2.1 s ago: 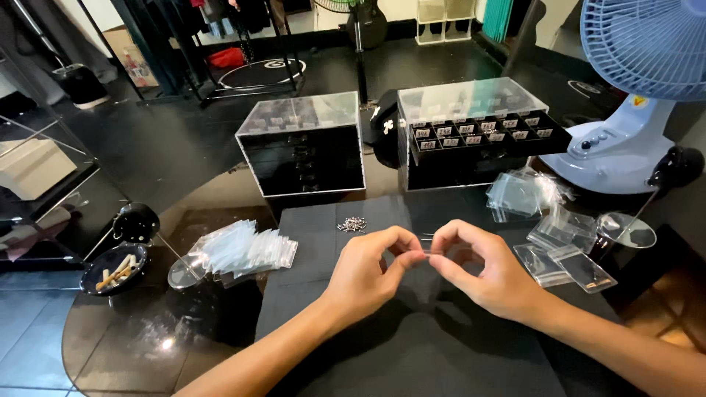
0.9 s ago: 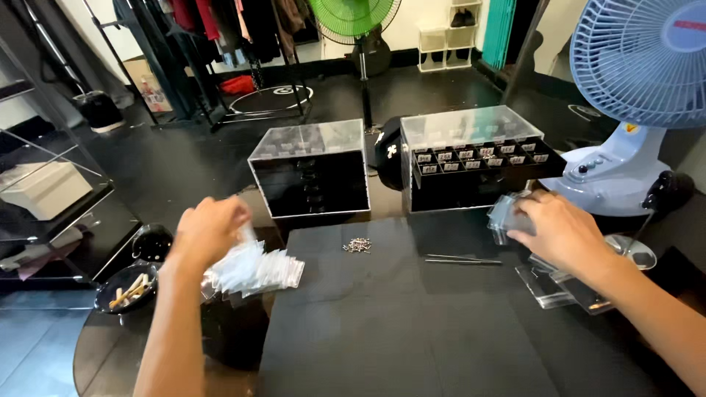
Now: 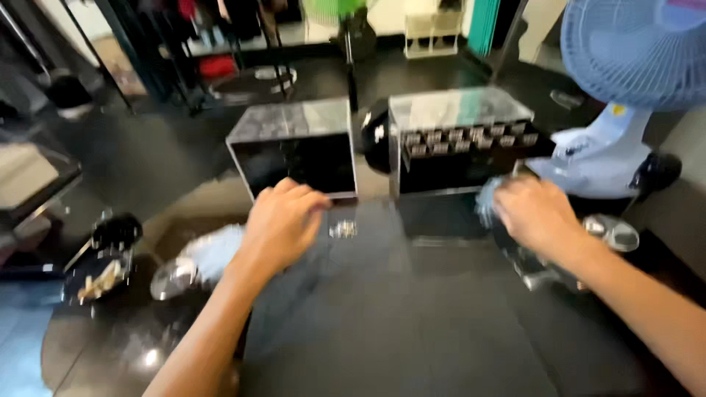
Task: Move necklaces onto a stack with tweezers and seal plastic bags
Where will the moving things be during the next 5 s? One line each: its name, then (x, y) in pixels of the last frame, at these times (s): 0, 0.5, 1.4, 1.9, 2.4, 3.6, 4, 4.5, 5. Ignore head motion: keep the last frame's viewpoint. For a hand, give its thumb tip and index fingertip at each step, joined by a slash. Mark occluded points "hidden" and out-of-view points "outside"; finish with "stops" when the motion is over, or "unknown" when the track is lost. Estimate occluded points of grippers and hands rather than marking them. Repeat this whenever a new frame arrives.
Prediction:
metal tweezers: (450, 241) (450, 241) (450, 241) (450, 241) (450, 241) (450, 233) (454, 223) (441, 231) (434, 245)
small clear zip bag: (492, 198) (450, 217) (426, 258) (411, 267) (428, 272) (391, 243) (390, 240) (394, 243) (399, 247)
left hand: (315, 212)/(326, 209) (401, 234)/(400, 206) (423, 251)/(423, 243) (420, 261)/(423, 266) (427, 272)/(420, 270) (402, 256)/(404, 221) (398, 252)/(404, 219) (404, 257)/(409, 220) (401, 262)/(412, 227)
right hand: (502, 205)/(509, 210) (467, 203)/(461, 201) (430, 262)/(427, 268) (429, 274)/(430, 283) (429, 267)/(438, 275) (462, 242)/(465, 227) (464, 225)/(457, 225) (449, 241)/(439, 234) (427, 252)/(422, 248)

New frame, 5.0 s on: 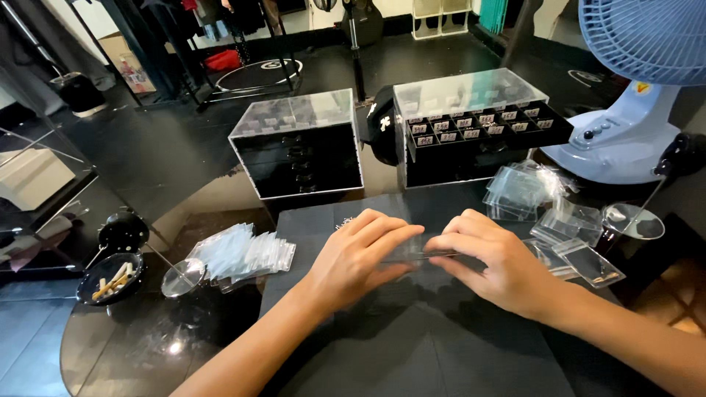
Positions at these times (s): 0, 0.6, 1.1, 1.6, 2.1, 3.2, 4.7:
metal tweezers: (439, 254) (433, 254) (430, 249) (430, 256) (436, 219) (444, 257) (444, 257)
small clear zip bag: (405, 251) (408, 256) (407, 254) (410, 260) (353, 213) (425, 248) (418, 238)
left hand: (407, 266)/(418, 230) (414, 267)/(423, 232) (415, 266)/(419, 229) (421, 262)/(429, 239) (365, 223)/(365, 190) (421, 246)/(418, 247) (403, 234)/(406, 238)
right hand: (434, 257)/(429, 253) (433, 254)/(427, 252) (436, 248)/(432, 248) (431, 258)/(428, 262) (458, 218)/(453, 221) (442, 251)/(434, 253) (441, 250)/(441, 257)

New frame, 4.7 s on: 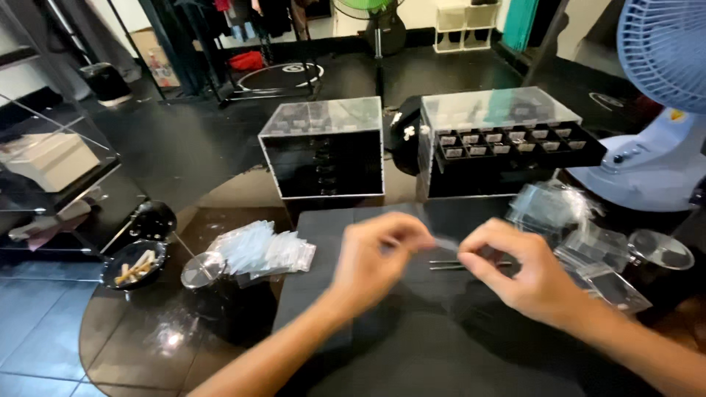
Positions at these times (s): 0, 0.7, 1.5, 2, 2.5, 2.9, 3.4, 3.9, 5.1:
small clear zip bag: hidden (527, 207) (519, 212) (447, 264) (448, 304) (448, 281) (441, 277) (445, 287) (408, 238)
left hand: (427, 239)/(431, 243) (243, 208)/(256, 215) (397, 234)/(404, 232) (442, 264)/(445, 255) (451, 271)/(439, 256) (449, 275)/(444, 260) (449, 265)/(450, 257) (444, 264)/(453, 277) (415, 251)/(420, 216)
right hand: (464, 259)/(462, 265) (529, 228)/(529, 197) (522, 208)/(516, 207) (461, 264)/(466, 236) (458, 277)/(446, 266) (459, 268)/(456, 261) (455, 271)/(450, 274) (450, 280)/(455, 287) (473, 267)/(471, 265)

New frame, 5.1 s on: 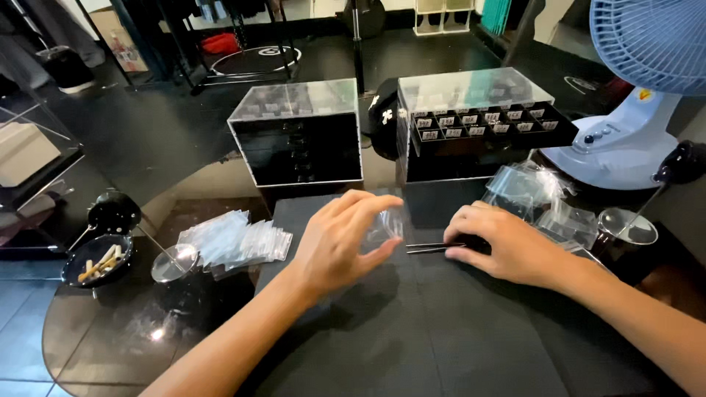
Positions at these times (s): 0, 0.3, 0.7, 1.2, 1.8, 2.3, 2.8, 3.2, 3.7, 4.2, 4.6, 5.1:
metal tweezers: (441, 247) (447, 218) (443, 234) (436, 249) (431, 258) (449, 245) (424, 217) (381, 206) (447, 258) stops
small clear zip bag: (386, 225) (377, 227) (394, 243) (403, 252) (409, 261) (397, 247) (335, 195) (338, 204) (392, 231) (423, 243) (427, 256) (427, 262)
left hand: (394, 238)/(398, 202) (390, 238)/(392, 203) (409, 254)/(411, 216) (418, 263)/(423, 227) (423, 266)/(427, 237) (410, 259)/(416, 224) (350, 203)/(350, 171) (356, 208)/(353, 185) (404, 245)/(405, 212) (421, 238)/(425, 229) (422, 246)/(423, 241) (425, 251)/(420, 249)
right hand: (452, 252)/(451, 250) (462, 227)/(457, 222) (452, 237)/(444, 229) (444, 248)/(436, 249) (437, 264)/(436, 262) (449, 247)/(448, 245) (438, 216)/(434, 212) (395, 208)/(394, 207) (452, 250)/(451, 247) (437, 237)/(434, 242) (437, 242)/(431, 241) (432, 245)/(430, 248)

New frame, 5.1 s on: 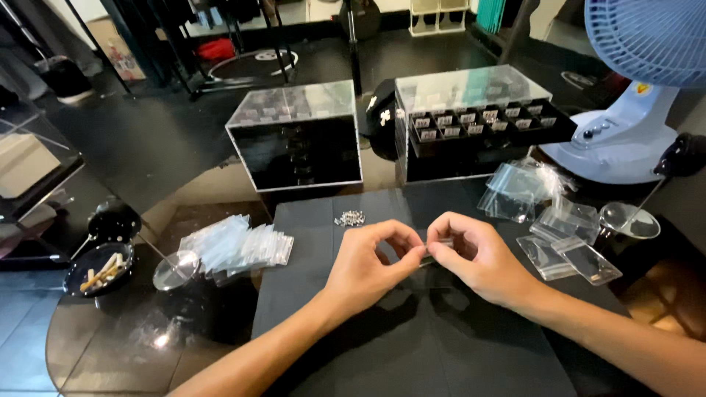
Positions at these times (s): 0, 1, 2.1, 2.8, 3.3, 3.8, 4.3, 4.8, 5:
small clear zip bag: (426, 262) (309, 199) hidden hidden hidden hidden hidden hidden hidden
small clear zip bag: hidden hidden (501, 191) (431, 279) (419, 268) (416, 278) (410, 258) (391, 241) (384, 236)
left hand: (423, 251)/(419, 249) (294, 175)/(308, 173) (347, 228)/(352, 221) (431, 268)/(436, 239) (414, 251)/(425, 245) (419, 260)/(422, 263) (417, 280)/(417, 243) (402, 256)/(403, 221) (394, 250)/(395, 216)
right hand: (431, 245)/(428, 249) (461, 223)/(456, 218) (497, 212)/(491, 196) (436, 250)/(440, 245) (432, 253)/(423, 253) (429, 271)/(427, 271) (427, 262)/(420, 258) (452, 240)/(445, 236) (449, 254)/(448, 250)

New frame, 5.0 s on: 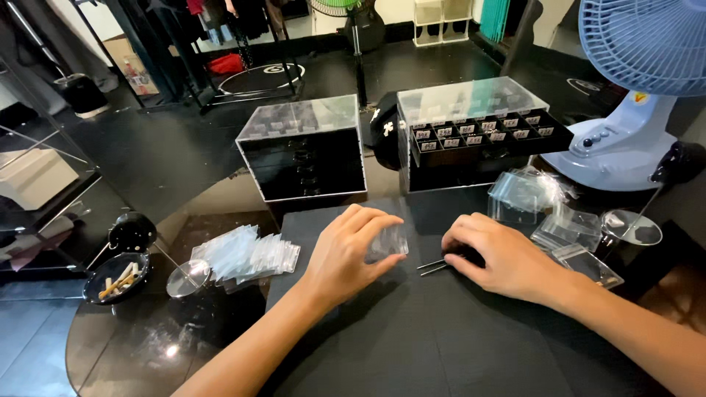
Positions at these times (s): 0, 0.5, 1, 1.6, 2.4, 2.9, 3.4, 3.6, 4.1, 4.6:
metal tweezers: (442, 264) (444, 234) (439, 247) (453, 247) (438, 255) (434, 226) (361, 226) (384, 239) (460, 281) (460, 281)
small clear zip bag: (388, 241) (385, 240) (397, 252) (404, 259) (412, 268) (371, 226) (345, 209) (347, 209) (407, 248) (433, 268)
left hand: (399, 255)/(399, 223) (395, 254)/(398, 220) (411, 265)/(413, 230) (417, 267)/(418, 237) (421, 272)/(425, 247) (382, 243)/(379, 209) (364, 219)/(349, 189) (366, 219)/(348, 189) (412, 245)/(413, 236) (428, 272)/(429, 270)
right hand: (453, 259)/(452, 255) (461, 244)/(453, 241) (449, 246)/(443, 248) (445, 245)/(440, 252) (438, 252)/(433, 259) (464, 218)/(462, 224) (395, 213)/(394, 213) (422, 223)/(423, 218) (434, 263)/(428, 254) (440, 265)/(440, 267)

